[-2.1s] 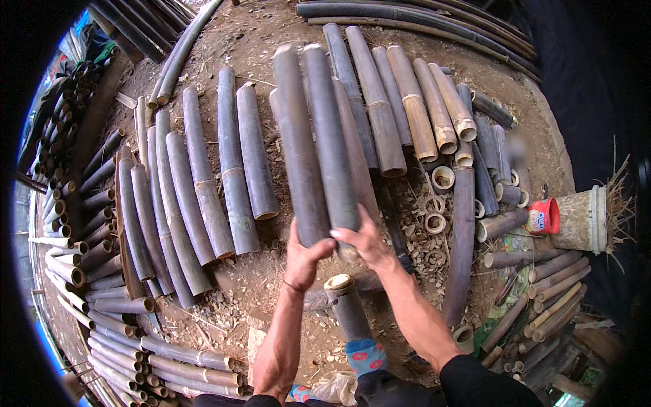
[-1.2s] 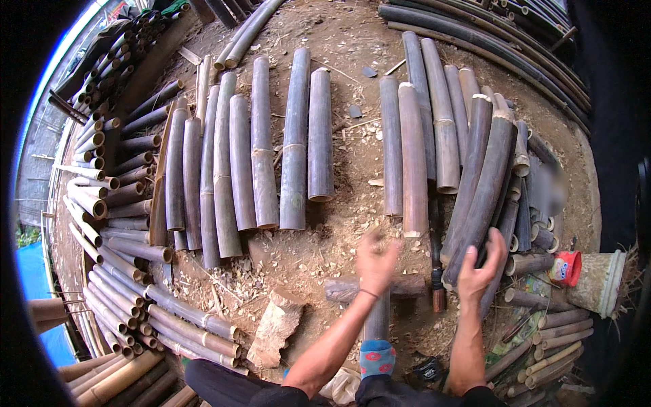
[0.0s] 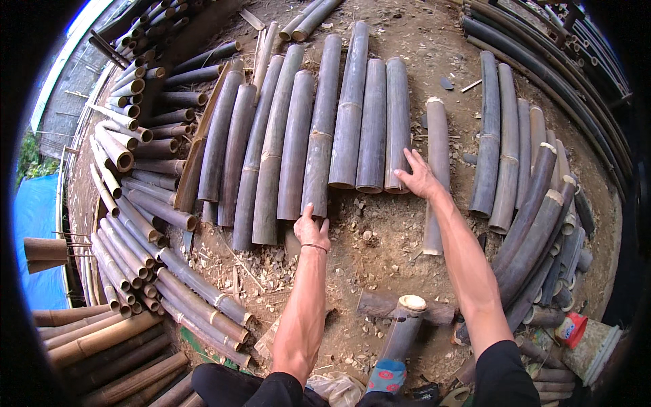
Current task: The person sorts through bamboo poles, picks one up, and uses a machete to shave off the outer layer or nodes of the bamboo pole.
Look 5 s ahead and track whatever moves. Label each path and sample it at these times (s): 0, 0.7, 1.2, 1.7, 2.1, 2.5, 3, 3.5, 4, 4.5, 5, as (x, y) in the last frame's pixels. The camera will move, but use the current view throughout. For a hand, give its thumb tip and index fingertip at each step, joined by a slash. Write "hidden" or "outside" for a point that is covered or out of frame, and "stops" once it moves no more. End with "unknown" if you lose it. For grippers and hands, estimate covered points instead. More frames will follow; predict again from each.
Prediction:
long blue-grey bamboo pole: (350, 106) (347, 103) (336, 154) (351, 224) (409, 185) (468, 118) (453, 128) stops
long grey bamboo pole with a middle node: (322, 128) (317, 138) (314, 146) (322, 143) (322, 143) (322, 143) (337, 136) (347, 146) (350, 152) stops
long greenish-grey bamboo pole: (274, 148) (274, 148) (274, 148) (274, 148) (274, 148) (274, 148) (275, 143) (287, 163) (296, 167) (296, 167) (313, 169)
long purple-grey bamboo pole: (253, 158) (253, 158) (253, 158) (253, 158) (253, 158) (253, 158) (253, 158) (253, 158) (256, 155) (265, 167) (276, 182)
left hand: (310, 203)/(310, 207) (320, 221)/(302, 220) (309, 231)/(303, 233) (346, 253)/(360, 245) (369, 225)/(369, 213) (301, 228)/(277, 218) (281, 223)/(260, 211) (291, 239)/(303, 233) (266, 237)/(237, 220) (280, 239)/(283, 224) (278, 261)/(294, 246)
right hand: (395, 175)/(410, 148) (349, 186)/(350, 158) (346, 258)/(358, 216) (341, 329)/(349, 301) (387, 302)/(407, 260) (460, 183)/(487, 167) (327, 217)/(358, 190) (348, 214)/(346, 211) (348, 228)/(365, 218) (340, 241)/(359, 222) (328, 242)/(314, 232)

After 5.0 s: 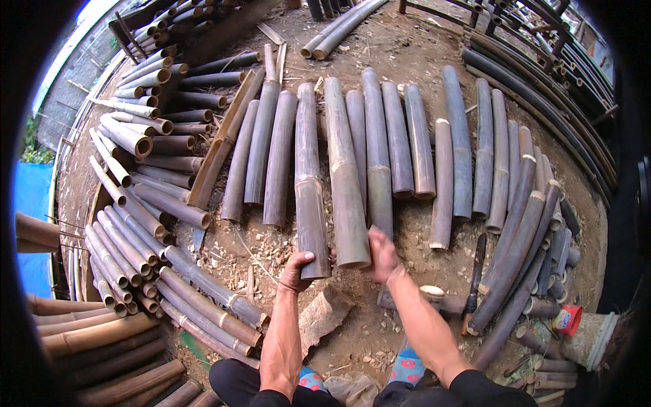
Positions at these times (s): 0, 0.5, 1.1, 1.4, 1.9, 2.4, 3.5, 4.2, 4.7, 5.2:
grey-brown bamboo tube with trimmed ends: (516, 256) (516, 256) (516, 256) (516, 256) (516, 256) (516, 256) (516, 256) (516, 256) (516, 256) (505, 239)
pinkish bamboo tube: (444, 183) (444, 183) (444, 183) (444, 183) (444, 183) (444, 183) (444, 183) (444, 183) (420, 183) (424, 202)
short grey bamboo tube: (419, 140) (419, 140) (419, 140) (417, 137) (392, 124) stops
short purple-grey bamboo tube: (397, 139) (397, 139) (397, 139) (397, 139) (372, 121) stops
long grey bamboo pole with a middle node: (376, 158) (376, 158) (376, 158) (373, 156) (346, 132) stops
short purple bamboo tube: (357, 137) (357, 137) (357, 137) (357, 137) (344, 120) (340, 124) (217, 149) (248, 157) stops
long greenish-grey bamboo pole: (344, 171) (436, 156) (479, 149) stops
long purple-grey bamboo pole: (308, 180) (338, 157) (329, 146) (329, 146) (303, 128) (342, 125) stops
left hand: (310, 253)/(321, 242) (346, 229)/(333, 212) (338, 238)/(339, 252) (349, 222)/(343, 227) (318, 200)/(307, 198) (309, 168)/(298, 174) (213, 198)/(201, 191) (312, 196)/(289, 175) (410, 226)/(407, 233) (404, 253)/(399, 250)
right hand: (362, 232)/(343, 228) (436, 234)/(451, 206) (428, 199)/(447, 178) (402, 179)/(428, 162) (372, 170)/(393, 142) (376, 241)/(387, 212) (440, 357)/(446, 346) (442, 333)/(449, 322) (411, 255)/(430, 239) (461, 303)/(489, 291)

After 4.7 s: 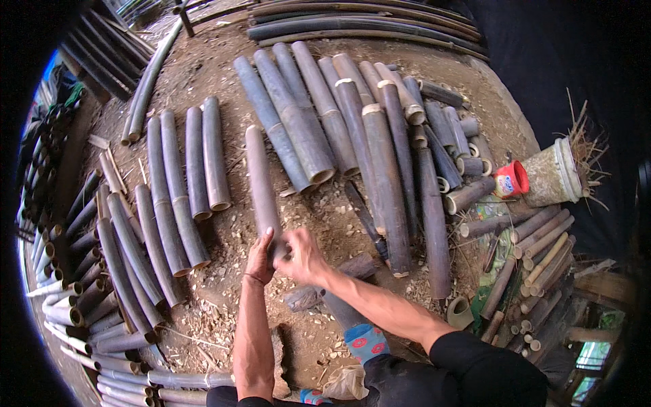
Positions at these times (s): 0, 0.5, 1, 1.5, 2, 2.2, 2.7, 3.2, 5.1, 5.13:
brown-purple bamboo tube with trimmed ends: (359, 148) (359, 148) (359, 148) (362, 164) (273, 229) (308, 197) (349, 178) stops
grey-brown bamboo tube with trimmed ends: (388, 188) (375, 176) (275, 202) (275, 202) (275, 202) (275, 202) (275, 202) (277, 194) (251, 200) (246, 207)
pinkish bamboo tube: (263, 188) (260, 212) (253, 214) (256, 218) (256, 218) (256, 218) (263, 209) (258, 210) (223, 229) (221, 231)
dark purple bamboo tube with trimmed ends: (400, 153) (400, 153) (400, 153) (400, 153) (400, 153) (400, 153) (411, 154) (343, 199) (380, 163) (380, 163)
left hand: (274, 233)/(283, 237) (281, 261)/(283, 258) (255, 258)/(274, 250) (268, 265)/(256, 268) (308, 275)/(303, 262) (326, 263)/(320, 249) (286, 273)/(262, 267) (309, 254)/(280, 249) (257, 276)/(254, 268) (253, 273)/(249, 267)
right hand: (289, 257)/(298, 231) (368, 265)/(393, 233) (323, 247)/(329, 229) (375, 212)/(384, 185) (372, 260)/(379, 239) (339, 301)/(343, 264) (395, 219)/(421, 203) (360, 265)/(359, 228) (273, 269)/(280, 234) (268, 269)/(275, 236)

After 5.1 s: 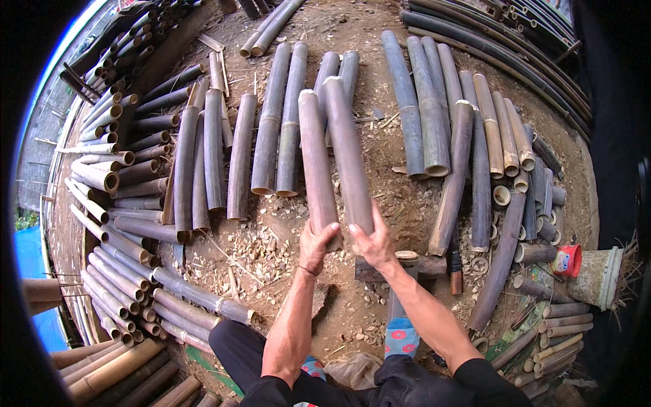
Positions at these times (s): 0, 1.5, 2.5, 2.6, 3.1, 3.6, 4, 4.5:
grey-brown bamboo tube with trimmed ends: (349, 158) (327, 94) stops
pinkish bamboo tube: (319, 168) (298, 112) stops
blue-grey bamboo tube with a rough node: (201, 296) (201, 296) (201, 296) (201, 296) (194, 291) (220, 307) (339, 165) (372, 111)
lavender-grey bamboo tube: (183, 325) (183, 325) (183, 325) (183, 325) (196, 334) (178, 311) (289, 153) (353, 105)
mottled brown bamboo tube: (183, 337) (199, 353) (208, 322) (224, 310) (223, 298) stops
purple-brown bamboo tube with a rough node: (186, 308) (201, 318) (235, 275) (248, 266) (251, 274) stops
left hand: (337, 221)/(328, 214) (264, 355)/(263, 354) (269, 329)/(267, 322) (285, 320)/(281, 318) (244, 341)/(243, 338) (229, 354)/(226, 343) (296, 216)/(288, 207) (368, 169)/(356, 151)
right hand: (356, 224)/(372, 196) (257, 339)/(246, 319) (279, 319)/(286, 298) (300, 305)/(303, 283) (248, 313)/(230, 302) (253, 329)/(248, 322) (332, 234)/(351, 205) (376, 163)/(391, 144)

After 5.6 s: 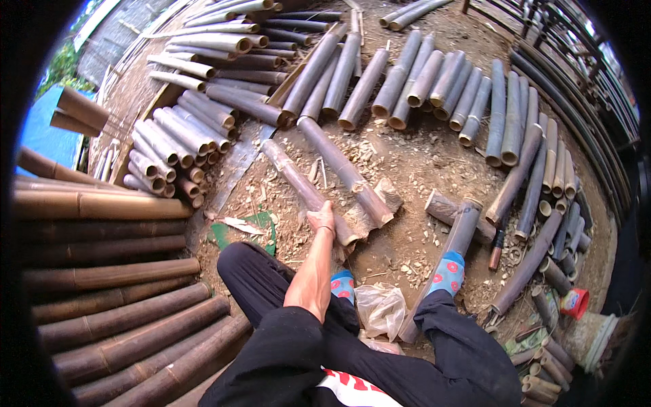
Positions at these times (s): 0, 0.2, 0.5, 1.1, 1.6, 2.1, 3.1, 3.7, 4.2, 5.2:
brown-purple bamboo tube with trimmed ends: (517, 175) (517, 175) (517, 175) (517, 175) (517, 175) (517, 175) (517, 175) (525, 176) (468, 149) (472, 109)
mottled brown bamboo tube: (305, 190) (296, 181) (290, 147) stops
purple-brown bamboo tube with a rough node: (345, 170) (345, 170) (351, 168) (271, 149) (282, 162) stops
dark purple bamboo tube with trimmed ends: (533, 188) (533, 188) (533, 188) (533, 188) (533, 188) (533, 188) (533, 188) (533, 188) (541, 184) (504, 170)
rough pale wood chunk: (371, 212) (371, 212) (371, 212) (371, 212) (350, 219) (366, 214) stops
left hand: (340, 202)/(326, 210) (320, 182)/(298, 191) (375, 175)/(346, 179) (339, 166)/(316, 159) (351, 224)/(346, 201) (461, 258)/(440, 241) (465, 250)/(451, 228) (487, 192)/(482, 203) (460, 198)/(447, 186) (463, 169)/(485, 135)
right hand: (447, 318)/(449, 306) (441, 314)/(443, 302) (430, 306)/(430, 295) (425, 330)/(426, 321) (438, 357)/(441, 349) (479, 340)/(483, 335) (499, 222)/(517, 221) (515, 210)/(503, 202) (520, 219)/(533, 219) (556, 216)/(530, 206)

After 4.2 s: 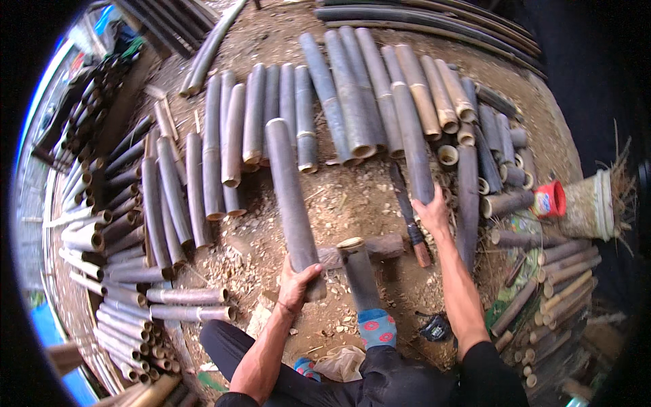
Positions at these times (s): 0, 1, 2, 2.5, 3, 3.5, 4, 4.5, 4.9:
brown-purple bamboo tube with trimmed ends: (293, 203) (257, 173) (270, 256) (275, 263) (237, 248) (286, 269) (286, 269) (277, 270) (210, 308)
dark purple bamboo tube with trimmed ends: (413, 142) (331, 220) (299, 254) (293, 262) (255, 246) (295, 268) (290, 269) (289, 246) (229, 187)
left hand: (318, 264)/(305, 250) (300, 234)/(287, 192) (306, 311)/(307, 303) (291, 296)/(313, 291) (212, 255)/(246, 255) (317, 312)/(323, 306) (312, 315)/(325, 307) (310, 319)/(308, 304) (187, 322)/(196, 301)
right hand: (412, 203)/(430, 184) (436, 224)/(398, 220) (330, 305)/(337, 275) (329, 288)/(318, 289) (278, 221)/(264, 238) (326, 304)/(326, 293) (326, 309)/(325, 294) (326, 296)/(334, 275) (270, 285)/(250, 239)

